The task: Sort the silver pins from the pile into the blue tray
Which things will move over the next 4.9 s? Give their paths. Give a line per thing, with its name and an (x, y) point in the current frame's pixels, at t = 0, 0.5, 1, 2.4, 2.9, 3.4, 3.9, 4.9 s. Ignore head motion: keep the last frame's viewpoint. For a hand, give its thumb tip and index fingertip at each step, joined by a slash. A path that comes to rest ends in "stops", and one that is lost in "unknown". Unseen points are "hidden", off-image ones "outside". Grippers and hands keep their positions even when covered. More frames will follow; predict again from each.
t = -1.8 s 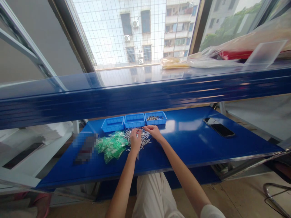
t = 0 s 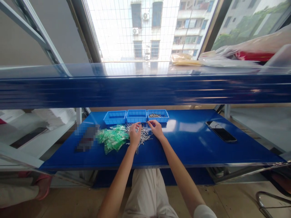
silver pin: hidden hidden hidden hidden (145, 125) (144, 125) (154, 117) hidden
right hand: (149, 122)/(148, 123) (144, 125)/(144, 126) (144, 126)/(143, 125) (144, 129)/(143, 128) (146, 125)/(145, 125) (145, 126)/(144, 125) (153, 117)/(152, 117) (144, 130)/(143, 129)

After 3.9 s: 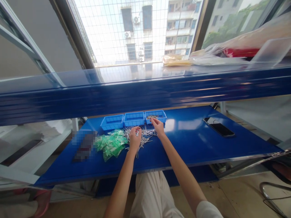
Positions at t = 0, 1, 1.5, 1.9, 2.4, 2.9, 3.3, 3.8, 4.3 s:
right hand: (151, 119)/(150, 118) (142, 132)/(142, 132) (144, 125)/(143, 125) (143, 127)/(142, 128) (142, 131)/(143, 129) (143, 132)/(144, 132) (144, 129)/(143, 131) (142, 129)/(140, 125) (141, 131)/(140, 126)

